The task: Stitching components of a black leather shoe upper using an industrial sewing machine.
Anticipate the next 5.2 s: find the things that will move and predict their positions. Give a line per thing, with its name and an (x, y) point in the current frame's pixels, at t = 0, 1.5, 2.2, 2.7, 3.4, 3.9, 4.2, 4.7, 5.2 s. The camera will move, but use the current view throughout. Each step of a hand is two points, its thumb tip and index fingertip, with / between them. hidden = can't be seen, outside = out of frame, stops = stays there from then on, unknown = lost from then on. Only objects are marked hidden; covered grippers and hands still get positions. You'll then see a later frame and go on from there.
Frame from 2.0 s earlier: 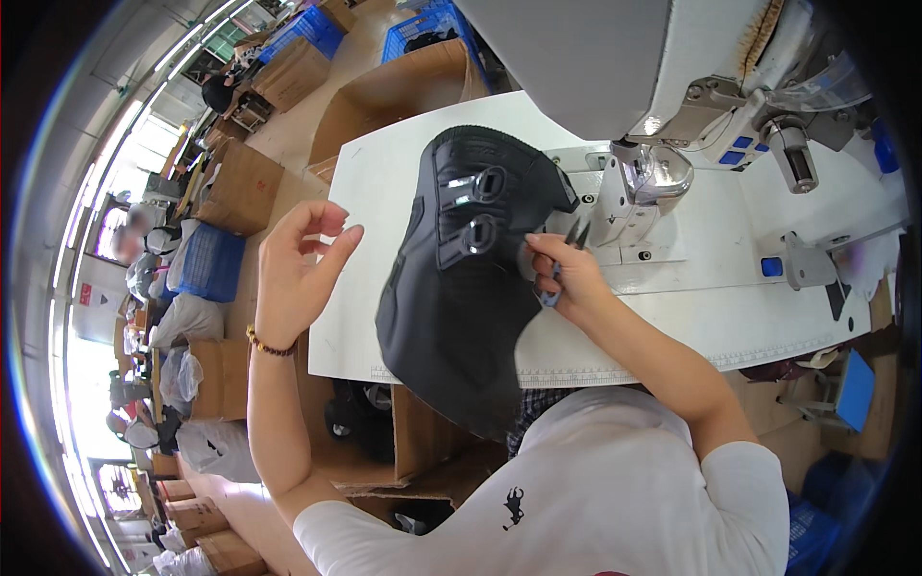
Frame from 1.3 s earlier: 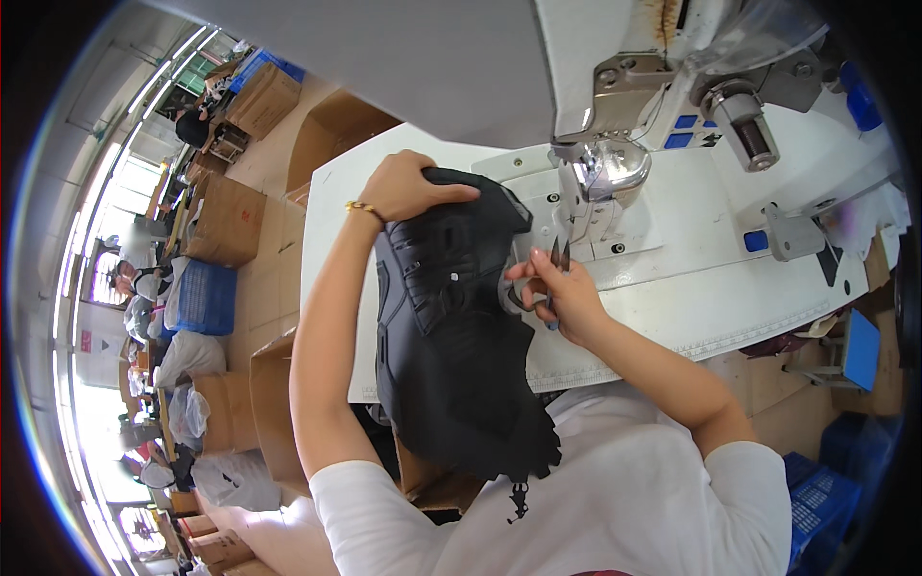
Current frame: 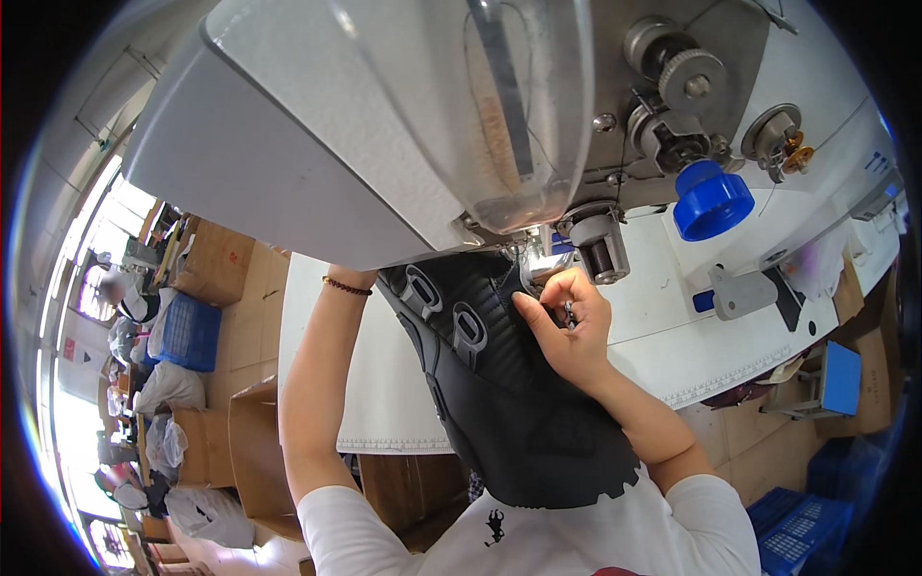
black leather shoe upper: (507, 372) (540, 377) (526, 379) (501, 373) (497, 374) (503, 372) (497, 367) (490, 361) (484, 355)
left hand: (401, 202)/(398, 184) (389, 244)/(391, 229) (358, 224)/(378, 202) (353, 237)/(354, 201) (411, 314)/(383, 264) (420, 322)/(380, 260) (409, 309)/(391, 241) (406, 291)/(392, 235) (412, 266)/(418, 250)
right hand: (524, 298)/(551, 303) (541, 298)/(571, 289) (530, 301)/(558, 297) (535, 298)/(554, 297) (529, 295)/(544, 330) (532, 300)/(550, 326) (531, 298)/(550, 325) (528, 286)/(543, 319) (531, 298)/(538, 320)

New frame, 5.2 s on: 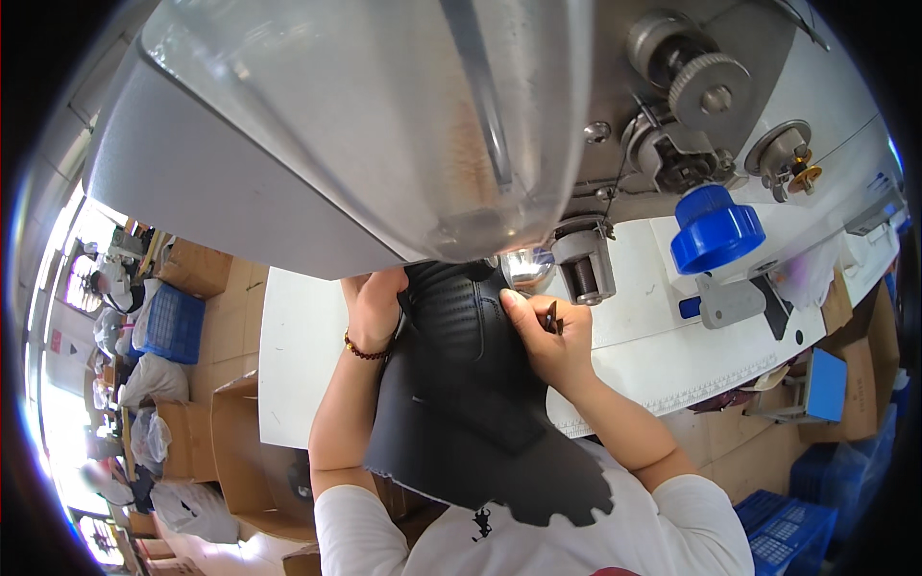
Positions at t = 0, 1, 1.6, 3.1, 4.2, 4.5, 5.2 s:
black leather shoe upper: (464, 360) (450, 350) (441, 340) (424, 345) (405, 334) (401, 323) (396, 311)
small thread snips: (550, 320) (545, 312) (538, 313) (554, 314) (545, 322) (540, 319) (525, 328)
left hand: (391, 266)/(398, 251) (395, 255)/(399, 253) (407, 200)/(407, 187) (400, 435)/(368, 390) (361, 388)/(343, 351) (352, 366)/(325, 351) (332, 307)/(305, 298)
right hand: (513, 302)/(519, 324) (508, 296)/(516, 314) (504, 291)/(522, 312) (510, 302)/(509, 327) (505, 301)/(510, 336) (501, 297)/(512, 335) (490, 307)/(508, 347)

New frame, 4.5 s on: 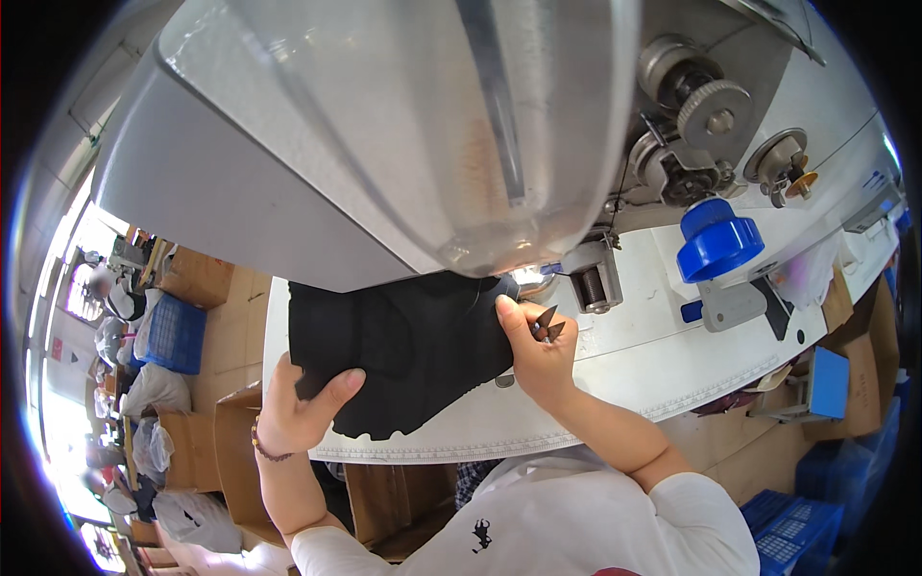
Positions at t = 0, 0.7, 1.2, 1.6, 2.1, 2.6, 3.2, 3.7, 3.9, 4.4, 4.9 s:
black leather shoe upper: (406, 334) (401, 321) (397, 308) (394, 306) (396, 307) (368, 354) (355, 361) (338, 356) stops
small thread snips: (545, 327) (529, 336) (522, 326) (524, 323) (525, 321) (460, 373) (439, 358) (454, 374) (465, 383) (424, 346) (412, 346)
left hand: (359, 377)/(331, 363) (338, 319)/(310, 309) (330, 288)/(327, 253) (336, 287)/(331, 278) (336, 300)/(326, 299) (345, 462)/(339, 453) (342, 462)/(332, 452) (415, 423)/(402, 397) (386, 371)/(392, 352) (391, 362)/(395, 357) (375, 358)/(393, 349)
right hand: (505, 307)/(517, 344) (495, 316)/(512, 356) (488, 305)/(508, 345) (491, 304)/(510, 341) (491, 303)/(512, 338) (430, 379)/(437, 384) (418, 346)/(418, 369) (428, 379)/(436, 395) (438, 389)/(454, 386) (426, 356)/(424, 332) (418, 355)/(410, 333)

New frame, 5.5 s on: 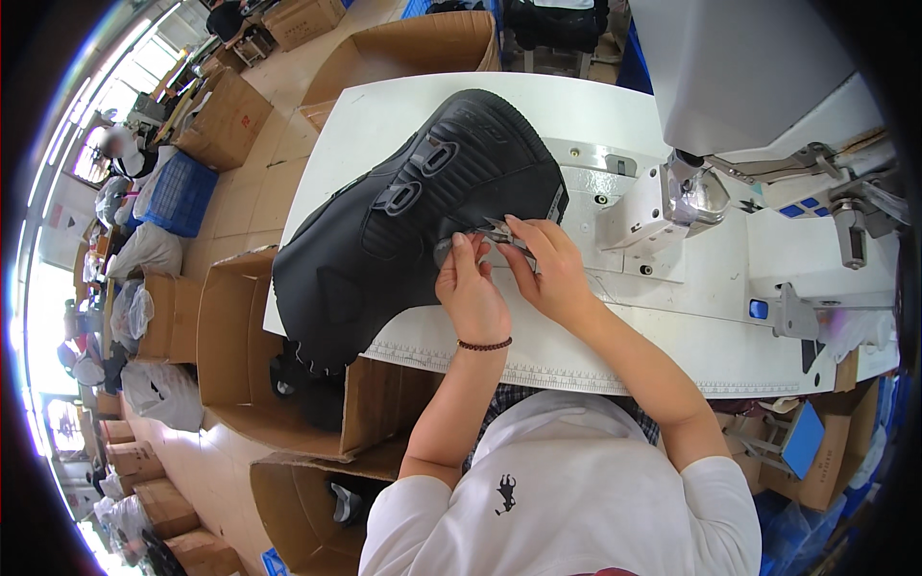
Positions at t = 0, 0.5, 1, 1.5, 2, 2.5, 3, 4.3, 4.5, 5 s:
black leather shoe upper: (411, 220) (411, 220) (410, 220) (411, 218) (410, 224) (407, 226) (387, 203) (455, 333) stops
small thread snips: (504, 235) (494, 233) (490, 230) (519, 233) (533, 264) (500, 258) (557, 239) (524, 140) (461, 230) (511, 189)
left hand: (456, 236)/(477, 233) (456, 237)/(475, 233) (460, 236)/(476, 234) (464, 237)/(479, 233) (483, 261)/(489, 257) (547, 378)/(539, 373) (416, 201)/(432, 174) (414, 232)/(412, 234) (416, 234)/(410, 233) (375, 212)/(378, 193)
right hand: (510, 249)/(513, 221) (508, 246)/(511, 220) (504, 246)/(507, 219) (514, 234)/(529, 219) (513, 262)/(519, 254) (490, 268)/(509, 258) (536, 244)/(549, 203) (490, 170)/(526, 117) (470, 246)/(493, 212) (511, 216)/(532, 195)

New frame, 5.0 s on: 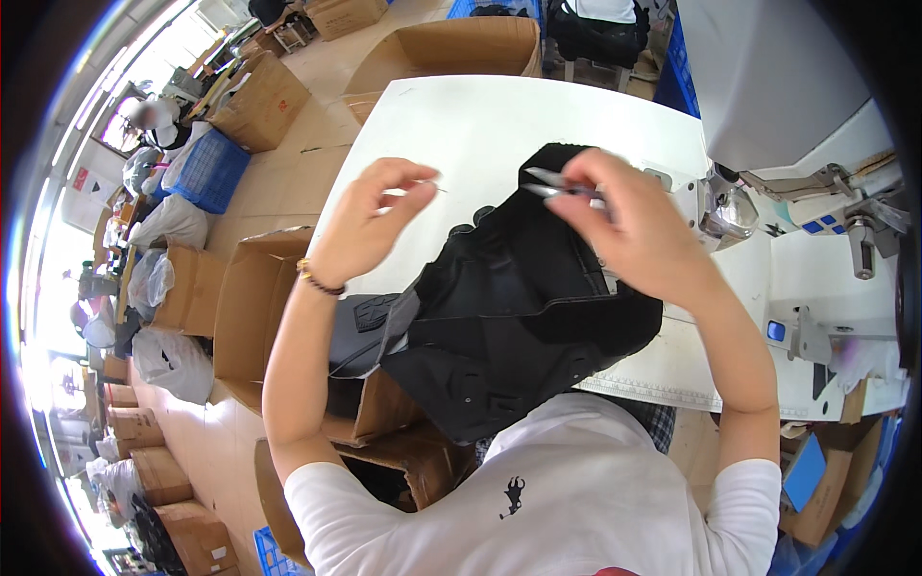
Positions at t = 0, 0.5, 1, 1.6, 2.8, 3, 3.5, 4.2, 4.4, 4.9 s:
black leather shoe upper: (501, 317) (507, 302) (376, 248) (402, 238) hidden hidden hidden (300, 346) stops
small thread snips: (565, 187) (679, 316) (396, 41) (367, 112) (389, 334) (358, 300) (377, 293) (370, 325) (366, 311) (380, 304)
black leather shoe upper: (351, 489) (351, 489) (351, 489) (351, 489) (351, 489) (358, 472) (367, 479) (365, 494) (372, 497) (223, 561)
left hand: (430, 196)/(433, 179) (400, 505)/(410, 464) (409, 379)/(381, 352) (467, 375)/(423, 345) (315, 478)/(307, 492) (347, 480)/(339, 489) (393, 496)/(390, 488) (351, 482)/(348, 486) (343, 501)/(345, 507) (194, 525)/(192, 527)
right hand: (564, 212)/(582, 196) (642, 339)/(649, 322) (306, 81)/(373, 84) (313, 215)/(413, 184) (395, 361)/(377, 327) (363, 322)/(341, 290) (379, 293)/(363, 274) (372, 332)/(363, 311) (361, 323)/(358, 298) (364, 323)/(373, 314)

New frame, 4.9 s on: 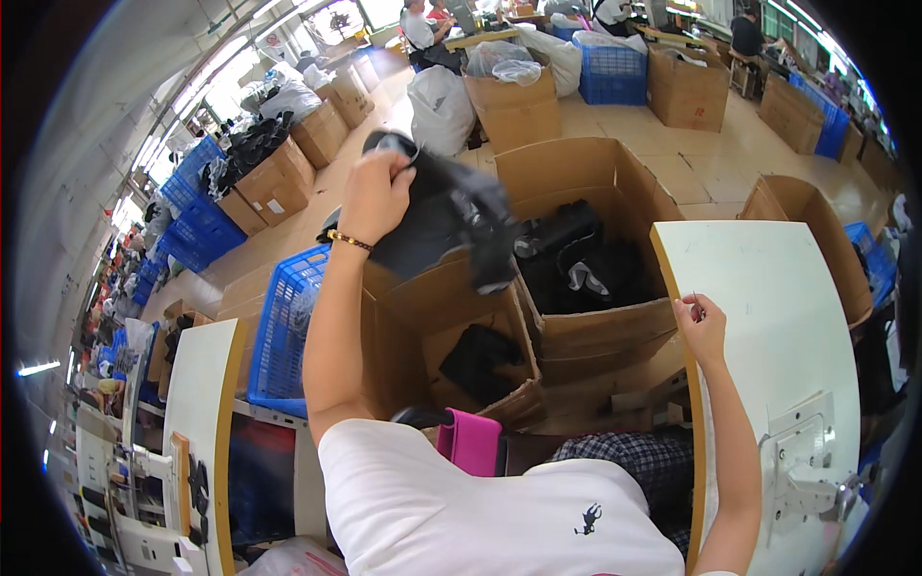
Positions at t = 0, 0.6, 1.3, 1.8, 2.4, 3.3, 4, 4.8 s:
small thread snips: (699, 311) (810, 404) (749, 451) (788, 439) (828, 425) (760, 441) hidden hidden
black leather shoe upper: (432, 216) (790, 320) (804, 368) (825, 360) (814, 333) (790, 364) (823, 361) (829, 451)
left hand: (408, 171)/(401, 168) (720, 301)/(728, 299) (731, 335)/(716, 347) (783, 330)/(779, 333) (737, 225)/(751, 222) (724, 432)/(771, 367) (755, 366)/(797, 352) (821, 444)/(847, 457)
right hand: (680, 303)/(685, 307) (805, 380)/(816, 351) (742, 450)/(767, 413) (779, 422)/(805, 406) (803, 419)/(852, 401) (748, 428)/(746, 423) unknown

